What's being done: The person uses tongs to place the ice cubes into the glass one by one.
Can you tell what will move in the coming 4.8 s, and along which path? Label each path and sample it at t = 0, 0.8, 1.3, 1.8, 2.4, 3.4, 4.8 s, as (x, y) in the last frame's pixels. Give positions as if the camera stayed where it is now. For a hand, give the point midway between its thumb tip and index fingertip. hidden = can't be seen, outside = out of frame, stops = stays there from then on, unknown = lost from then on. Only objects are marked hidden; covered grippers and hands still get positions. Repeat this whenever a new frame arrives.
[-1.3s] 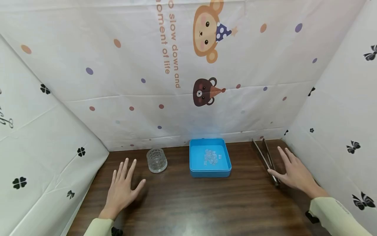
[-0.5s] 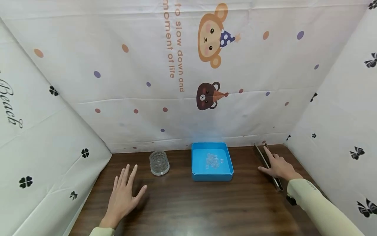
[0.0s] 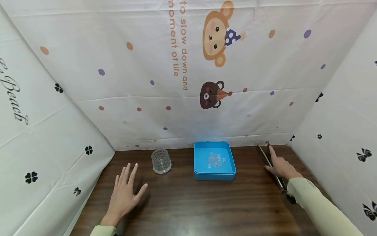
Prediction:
metal tongs: (270, 164) (272, 161) (274, 152) (276, 152) (278, 152) (266, 147) (229, 149)
clear textured glass: (161, 161) (161, 161) (161, 161) (162, 160) (163, 161) (177, 177) (206, 193)
left hand: (142, 176) (150, 168) (157, 159) (161, 156) (162, 160) (176, 176) (208, 193)
right hand: (271, 158) (275, 156) (284, 158) (285, 158) (288, 158) (275, 150) (236, 150)

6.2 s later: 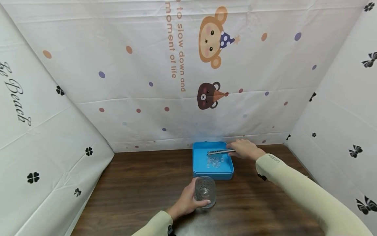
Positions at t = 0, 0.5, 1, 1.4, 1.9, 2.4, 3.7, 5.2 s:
metal tongs: (222, 152) (223, 151) (227, 149) (228, 148) (228, 149) (228, 155) (227, 171) (227, 167)
clear ice cube: hidden hidden (215, 153) (215, 151) (214, 154) (212, 160) (210, 177) (210, 194)
right hand: (230, 153) (230, 151) (236, 150) (237, 150) (239, 153) (240, 159) (238, 174) (236, 169)

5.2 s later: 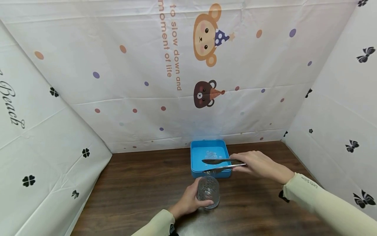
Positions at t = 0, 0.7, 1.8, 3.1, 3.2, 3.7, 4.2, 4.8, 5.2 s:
metal tongs: (224, 165) (218, 156) (215, 158) (214, 158) (214, 158) (214, 158) (215, 157) (218, 152) (222, 148)
clear ice cube: hidden hidden hidden hidden (205, 163) (205, 163) (206, 162) (207, 157) (210, 153)
right hand: (233, 166) (226, 157) (222, 159) (222, 159) (222, 159) (223, 158) (224, 157) (228, 153) (233, 150)

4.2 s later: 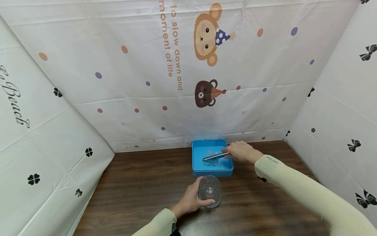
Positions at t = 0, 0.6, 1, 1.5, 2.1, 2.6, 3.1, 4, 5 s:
metal tongs: (217, 156) (220, 151) (223, 148) (225, 147) (225, 152) (224, 164) (223, 168) (223, 168) (222, 154)
clear ice cube: (207, 161) (209, 156) (211, 152) (212, 152) (211, 157) (209, 171) (209, 175) (209, 190) hidden
right hand: (225, 157) (229, 152) (234, 149) (236, 149) (239, 157) (239, 169) (237, 173) (234, 172) (232, 155)

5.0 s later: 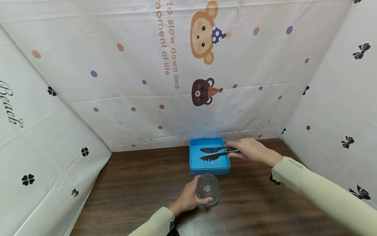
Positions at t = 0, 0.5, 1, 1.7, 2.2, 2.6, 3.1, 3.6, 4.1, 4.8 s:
metal tongs: (219, 152) (217, 144) (215, 142) (213, 142) (212, 142) (211, 143) (210, 144) (209, 145) (210, 144) (213, 140)
right hand: (229, 153) (226, 144) (223, 141) (221, 141) (219, 142) (218, 143) (219, 144) (218, 145) (218, 144) (222, 142)

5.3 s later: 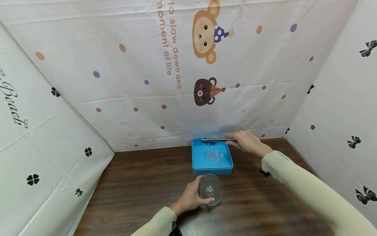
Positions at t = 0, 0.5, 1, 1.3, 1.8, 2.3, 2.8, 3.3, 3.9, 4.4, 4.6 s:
metal tongs: (218, 140) (222, 144) (222, 147) (223, 153) (225, 164) (224, 166) (224, 167) (224, 168) (227, 162) (227, 151) (226, 148)
clear ice cube: (207, 143) (210, 146) (210, 151) (210, 157) (210, 169) (209, 172) (213, 188) (213, 188) hidden hidden hidden
right hand: (227, 142) (233, 147) (234, 152) (236, 158) (237, 169) (235, 171) (235, 171) (235, 171) (237, 166) (238, 155) (237, 152)

